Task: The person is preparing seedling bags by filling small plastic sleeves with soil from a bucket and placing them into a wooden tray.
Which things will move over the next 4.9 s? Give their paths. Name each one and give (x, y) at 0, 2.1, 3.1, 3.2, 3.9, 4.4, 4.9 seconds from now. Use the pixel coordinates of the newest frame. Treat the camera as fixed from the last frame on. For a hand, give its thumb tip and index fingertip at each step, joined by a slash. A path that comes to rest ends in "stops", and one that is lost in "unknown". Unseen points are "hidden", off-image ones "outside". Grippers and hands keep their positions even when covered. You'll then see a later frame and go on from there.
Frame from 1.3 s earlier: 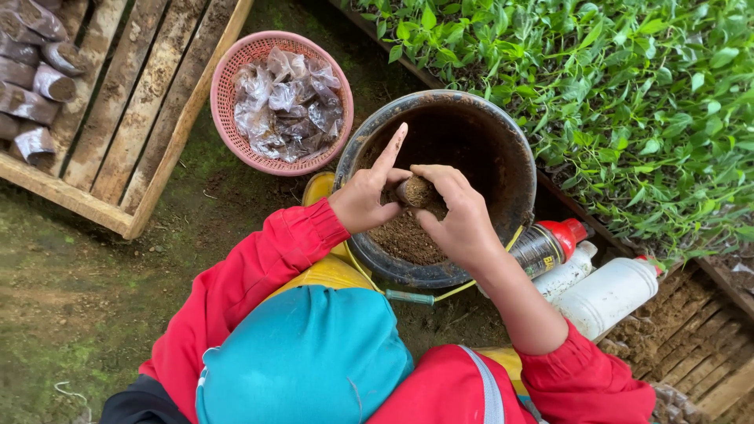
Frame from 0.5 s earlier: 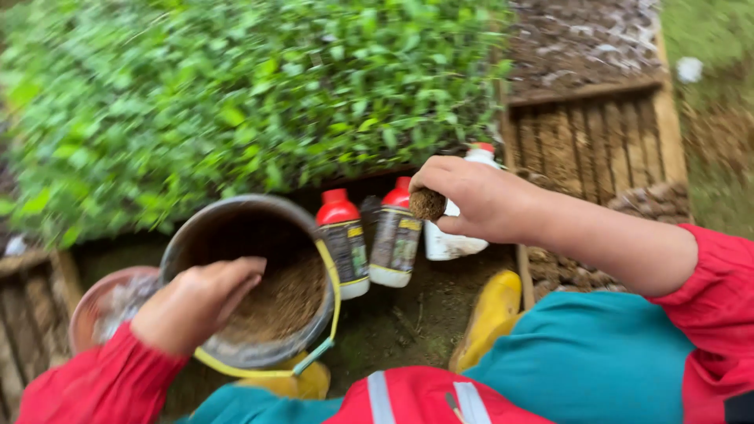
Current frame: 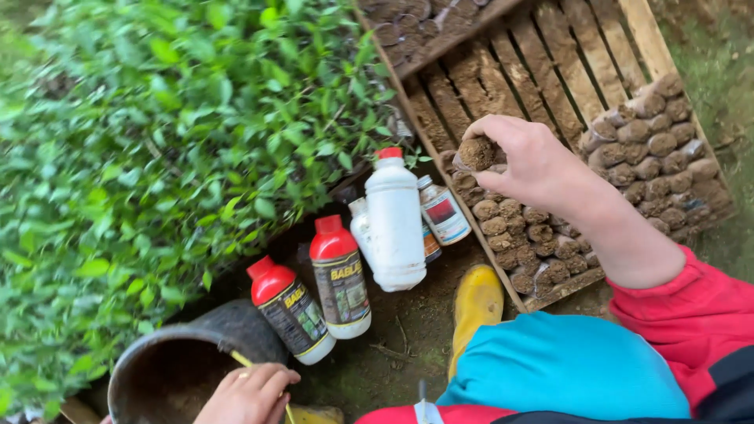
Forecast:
white plastic bottle with red cap: (395, 221) (395, 221) (395, 221) (395, 221) (402, 216) (364, 250) (360, 258)
left hand: (285, 394)/(293, 378) outside/(243, 423) outside outside outside outside outside
right hand: (482, 177)/(470, 139) (496, 278)/(484, 261) outside outside (379, 267)/(438, 239) (354, 309)/(399, 274) (345, 310)/(371, 285)

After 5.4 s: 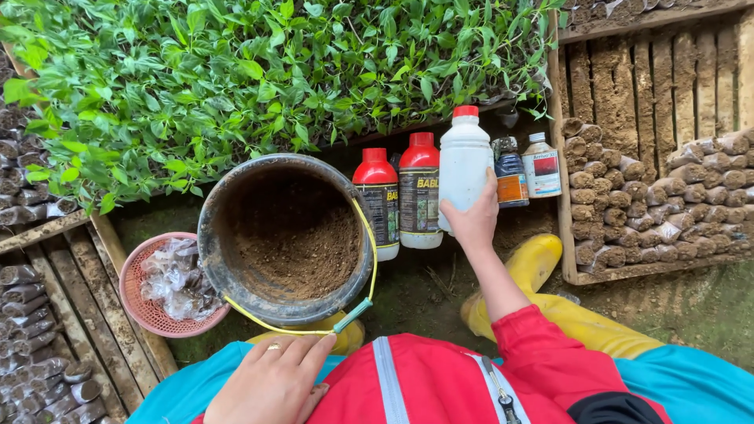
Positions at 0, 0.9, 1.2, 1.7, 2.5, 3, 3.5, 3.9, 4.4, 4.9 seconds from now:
small clear plastic seedling sleeve: hidden hidden hidden hidden hidden (195, 254) (262, 239) (252, 244) (256, 231) (278, 246)
left hand: (320, 389)/(329, 336) (322, 386)/(328, 349) (298, 376)/(300, 376) (200, 275)/(205, 273) (200, 269)/(195, 250) (197, 273)/(205, 262) (250, 247)/(257, 249) (247, 251)/(221, 229) (249, 234)/(246, 228) (267, 249)/(270, 244)
right hand: (445, 203)/(491, 169) (372, 227)/(378, 196) (324, 263)/(330, 264) (311, 275)/(312, 271) (308, 279)/(309, 278) (302, 273)/(300, 271) (273, 231)/(280, 235) (269, 236)/(269, 237) (288, 227)/(281, 207) (323, 241)/(321, 231)

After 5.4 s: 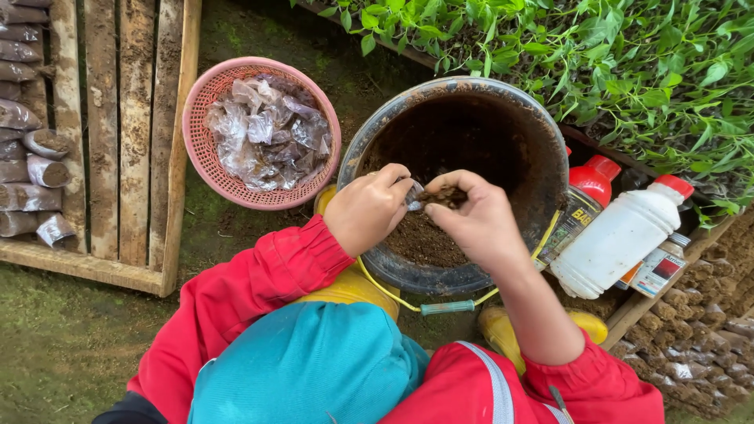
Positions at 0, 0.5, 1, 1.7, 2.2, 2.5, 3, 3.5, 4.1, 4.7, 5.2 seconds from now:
small clear plastic seedling sleeve: (415, 196) (412, 186) (412, 189) (411, 184) (413, 184) (412, 181) (414, 184) (412, 179) (423, 183) (413, 190) (404, 194)
left hand: (401, 199)/(406, 185) (401, 198)/(407, 181) (402, 195)/(412, 174) (402, 193)/(413, 170) (403, 191)/(414, 166) (403, 189)/(413, 164) (402, 188)/(412, 161) (402, 185)/(414, 159) (402, 200)/(418, 142) (406, 201)/(420, 159) (413, 209)/(418, 163)
right hand: (431, 211)/(429, 188) (427, 207)/(417, 180) (415, 231)/(413, 211) (423, 213)/(420, 178) (424, 199)/(429, 171) (404, 228)/(401, 209) (423, 196)/(423, 169) (417, 181)/(426, 148) (428, 188)/(428, 154) (445, 167)/(454, 148) (412, 217)/(414, 198)

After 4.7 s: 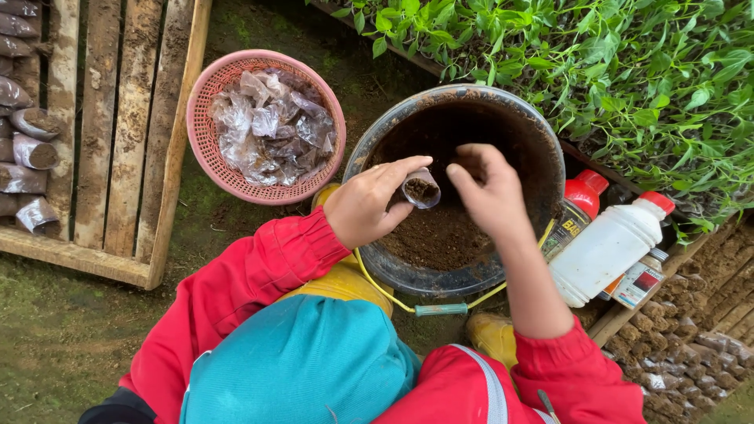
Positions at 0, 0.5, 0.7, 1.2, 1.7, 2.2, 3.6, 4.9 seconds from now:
left hand: (413, 199)/(431, 158) (420, 207)/(428, 162) (415, 210)/(425, 177) (419, 211)/(427, 177) (419, 214)/(429, 178) (423, 217)/(429, 179) (419, 216)/(429, 175) (419, 215)/(428, 172)
right hand: (449, 170)/(459, 152) (413, 218)/(415, 200) (439, 206)/(437, 189) (439, 206)/(424, 185) (437, 215)/(428, 186) (439, 225)/(427, 201) (428, 210)/(427, 183) (433, 219)/(416, 193)

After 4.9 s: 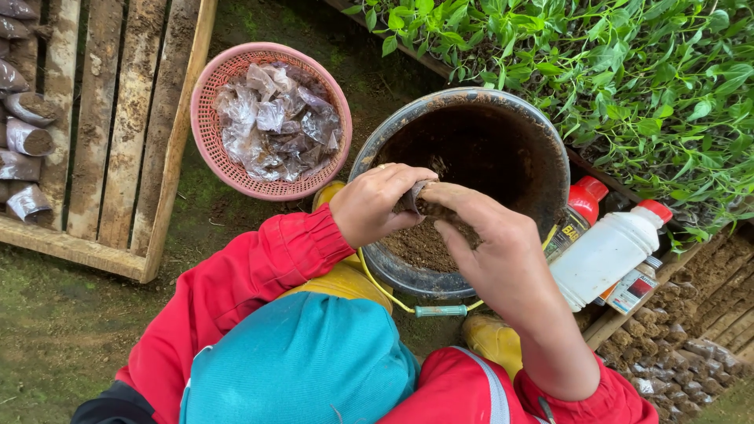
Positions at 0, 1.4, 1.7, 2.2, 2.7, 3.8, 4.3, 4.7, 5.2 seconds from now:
small clear plastic seedling sleeve: (416, 199) (416, 200) (416, 194) (417, 190) (416, 191) (416, 190) (401, 194) (401, 196) (411, 194)
left hand: (422, 215)/(433, 174) (425, 219)/(431, 178) (424, 212)/(430, 171) (421, 208)/(429, 166) (420, 209)/(428, 166) (420, 208)/(425, 163) (417, 204)/(420, 167) (419, 208)/(420, 172) (425, 218)/(423, 159)
right hand: (439, 220)/(424, 194) (451, 222)/(431, 207) (459, 189)/(446, 172) (411, 220)/(410, 208) (439, 202)/(432, 189) (402, 228)/(431, 170) (366, 239)/(409, 171) (379, 244)/(410, 172) (400, 217)/(430, 159)

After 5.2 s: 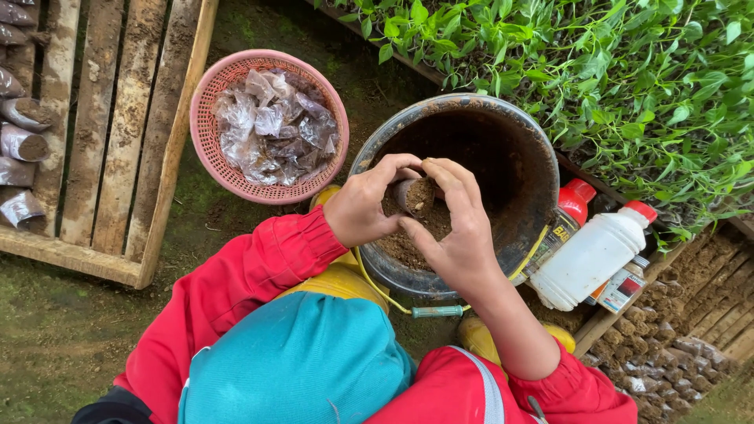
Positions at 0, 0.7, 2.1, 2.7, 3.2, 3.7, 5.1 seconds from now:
small clear plastic seedling sleeve: (412, 196) (469, 240) (727, 356) (681, 298) (708, 313) hidden hidden
left hand: (425, 219)/(424, 162) (416, 223)/(434, 171) (479, 306)/(488, 284) (459, 291)/(453, 283) (508, 300)/(502, 293) (603, 325)/(593, 332) (297, 215)/(285, 189)
right hand: (402, 218)/(431, 162) (458, 255)/(480, 221) (716, 363)/(731, 343) (675, 305)/(685, 291) (708, 326)/(706, 299) (741, 332)/(741, 315) (396, 307)/(395, 285)

